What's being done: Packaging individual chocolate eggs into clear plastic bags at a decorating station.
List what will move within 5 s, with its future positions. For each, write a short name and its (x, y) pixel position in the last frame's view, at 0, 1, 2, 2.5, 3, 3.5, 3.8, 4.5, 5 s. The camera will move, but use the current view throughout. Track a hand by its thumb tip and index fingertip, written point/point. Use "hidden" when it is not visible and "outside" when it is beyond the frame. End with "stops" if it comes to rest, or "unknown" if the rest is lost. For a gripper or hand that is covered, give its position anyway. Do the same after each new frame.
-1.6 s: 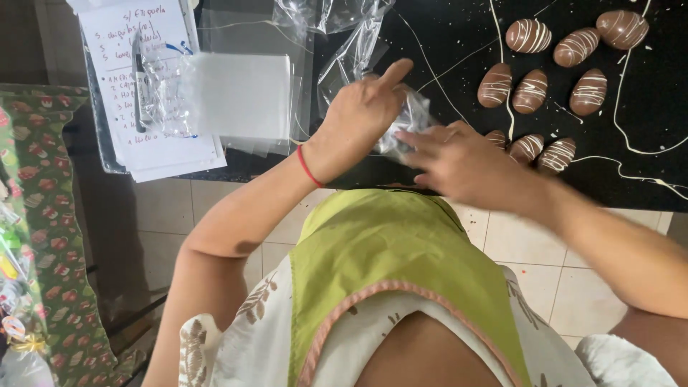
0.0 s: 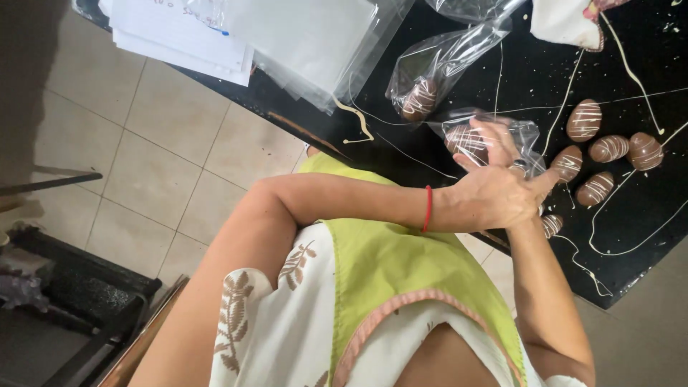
white-drizzled chocolate egg: (468, 142) (453, 134) stops
clear plastic bag: hidden (320, 18) (327, 109) (368, 138) (395, 137) (406, 143) (404, 151) (416, 162) (494, 182)
left hand: (523, 181)/(549, 165) (324, 47)/(310, 48) (275, 71)/(294, 70) (268, 93)/(336, 89) (354, 126)/(344, 136) (403, 109)/(387, 148) (417, 129)/(369, 127) (411, 146)/(422, 146) (466, 153)/(496, 171)
right hand: (453, 163)/(498, 114) (529, 186)/(507, 171) (393, 95)/(341, 104) (402, 99)/(394, 125) (464, 96)/(452, 121) (410, 131)/(417, 156) (378, 183)/(412, 173) (424, 196)/(422, 191) (590, 146)/(584, 108)

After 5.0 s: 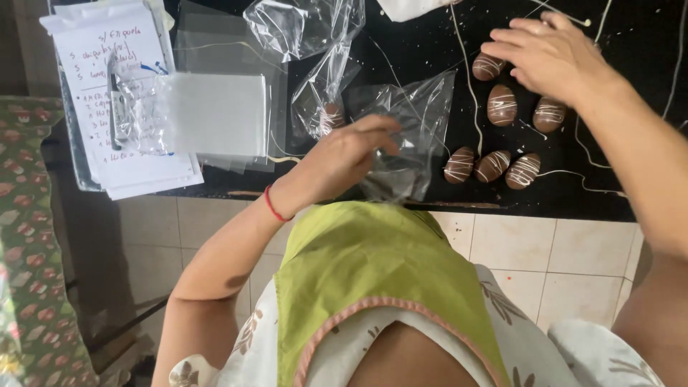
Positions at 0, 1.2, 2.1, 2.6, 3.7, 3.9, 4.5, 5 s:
white-drizzled chocolate egg: (489, 65) hidden hidden (400, 94) (406, 94) (411, 82) (411, 77) (403, 74)
clear plastic bag: (396, 167) (403, 84) (406, 69) (442, 93) (441, 121) (440, 105) (442, 95) (429, 97)
left hand: (356, 155)/(392, 156) (441, 120)/(446, 101) (451, 42)/(467, 35) (407, 36)/(413, 58) (401, 149)/(399, 153) (387, 130)/(399, 136) (396, 95)/(409, 112) (373, 51)/(414, 83)
right hand: (515, 80)/(483, 52) (364, 133)/(366, 91) (373, 100)/(391, 67) (402, 118)/(400, 85) (395, 102)/(432, 86) (390, 97)/(432, 77) (392, 83)/(430, 74) (385, 83)/(421, 76)

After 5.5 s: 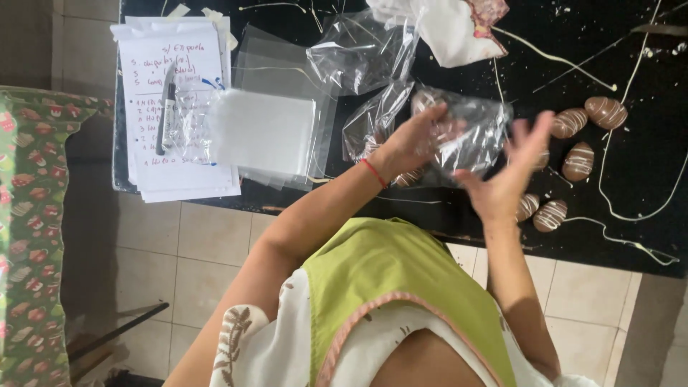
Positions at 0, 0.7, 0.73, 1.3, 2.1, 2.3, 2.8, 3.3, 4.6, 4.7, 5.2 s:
white-drizzled chocolate egg: (430, 108) (411, 126) stops
clear plastic bag: (462, 134) (435, 140) stops
clear plastic bag: hidden hidden hidden (255, 152) (297, 195) (324, 199) (329, 199) (321, 207) (379, 199) (373, 203) (392, 202)
left hand: (443, 103)/(449, 110) (330, 156)/(330, 143) (312, 153)/(304, 141) (241, 156)/(261, 151) (264, 184)/(276, 182) (279, 196)/(289, 189) (292, 182)/(296, 198) (306, 186)/(312, 212) (376, 192)/(373, 197) (379, 184)/(375, 185) (377, 201)/(376, 217)
right hand: (461, 168)/(547, 119) (437, 151)/(427, 142) (433, 155)/(426, 142) (347, 179)/(347, 164) (323, 169)/(334, 185) (340, 167)/(336, 172) (332, 182)/(358, 146) (313, 212)/(314, 212) (362, 216)/(368, 217) (365, 219)/(374, 221) (393, 230)/(379, 222)

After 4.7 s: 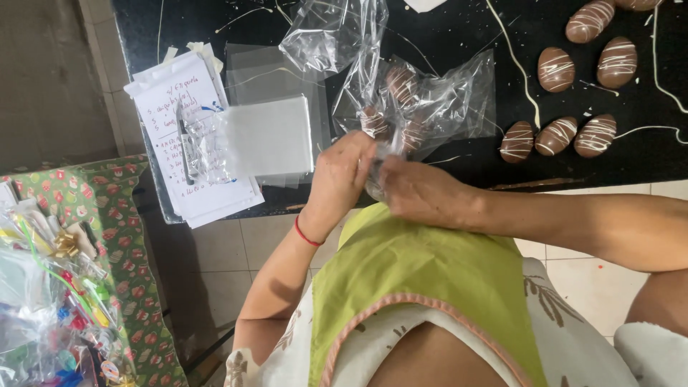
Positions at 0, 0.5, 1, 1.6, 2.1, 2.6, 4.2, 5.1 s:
white-drizzled chocolate egg: (556, 70) (556, 70) (547, 67) (460, 127) (429, 122) (420, 123) (427, 67) (403, 43)
clear plastic bag: (381, 172) (398, 165) (415, 160) (442, 146) (459, 100) (438, 117) (470, 51) (449, 33)
left hand: (378, 150)/(376, 153) (378, 167)/(381, 184) (373, 152)/(400, 152) (408, 137)/(440, 104) (487, 123)/(495, 108) (479, 168)/(479, 168) (322, 112)/(322, 98) (266, 152)/(276, 158)
right hand: (379, 190)/(390, 189) (409, 194)/(393, 189) (545, 57)/(547, 45) (470, 130)/(463, 103) (457, 115)/(454, 96) (425, 116)/(424, 93) (462, 44)/(468, 46) unknown

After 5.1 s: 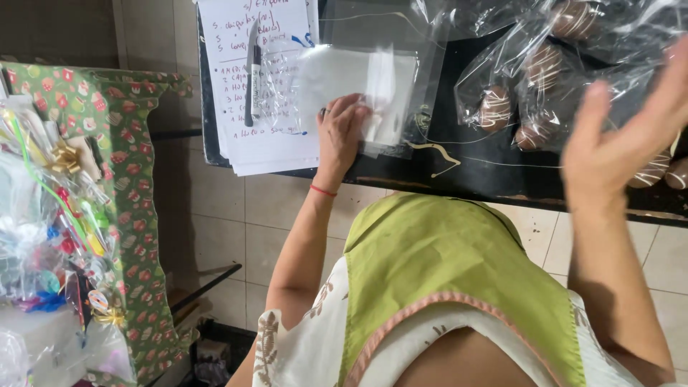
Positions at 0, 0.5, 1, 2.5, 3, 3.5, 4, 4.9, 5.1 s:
clear plastic bag: (371, 97) (359, 133) (404, 167) (456, 167) (479, 145) (528, 111) (595, 119) (588, 106) (554, 68)
left hand: (363, 112)/(367, 121) (336, 146)/(339, 153) (376, 156)/(378, 162) (454, 153)/(454, 145) (468, 136)/(482, 129) (542, 155)/(559, 148) (555, 99)/(577, 92) (596, 89)/(668, 51) (620, 112)/(630, 105)

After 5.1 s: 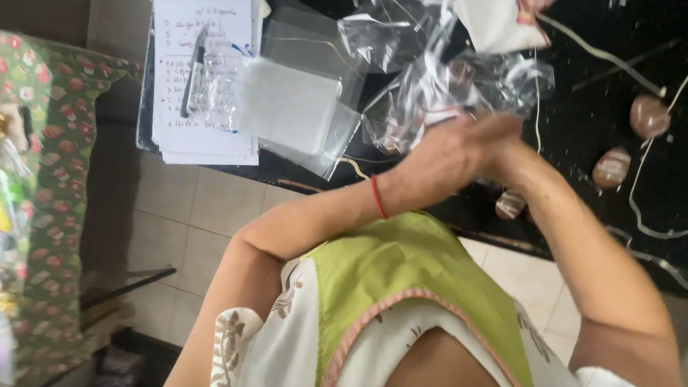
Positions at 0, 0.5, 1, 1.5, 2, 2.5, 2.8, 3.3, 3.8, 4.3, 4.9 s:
white-drizzled chocolate egg: hidden (430, 135) (442, 100) (425, 94) (431, 79) (431, 79) (431, 79) (431, 79) hidden hidden hidden
clear plastic bag: (435, 108) (450, 123) (456, 99) (442, 94) (475, 106) stops
clear plastic bag: hidden hidden hidden (295, 109) (300, 112) (276, 112) (271, 109) (310, 105) (384, 96) (405, 92) (435, 121)
left hand: (475, 148)/(485, 144) (459, 151)/(479, 135) (452, 159)/(479, 152) (319, 139)/(290, 125) (314, 141)/(294, 133) (267, 131)/(259, 131) (247, 127)/(239, 120) (314, 133)/(304, 107) (302, 131)/(285, 98) (401, 136)/(400, 129) (417, 146)/(420, 124)
right hand: (443, 132)/(442, 119) (454, 143)/(454, 116) (429, 106)/(440, 71) (420, 98)/(419, 65) (435, 155)/(425, 136) (322, 136)/(328, 98) (313, 115)/(310, 111) (329, 119)/(328, 119) (422, 92)/(423, 101) (407, 140)/(390, 154) (406, 183)/(448, 144)

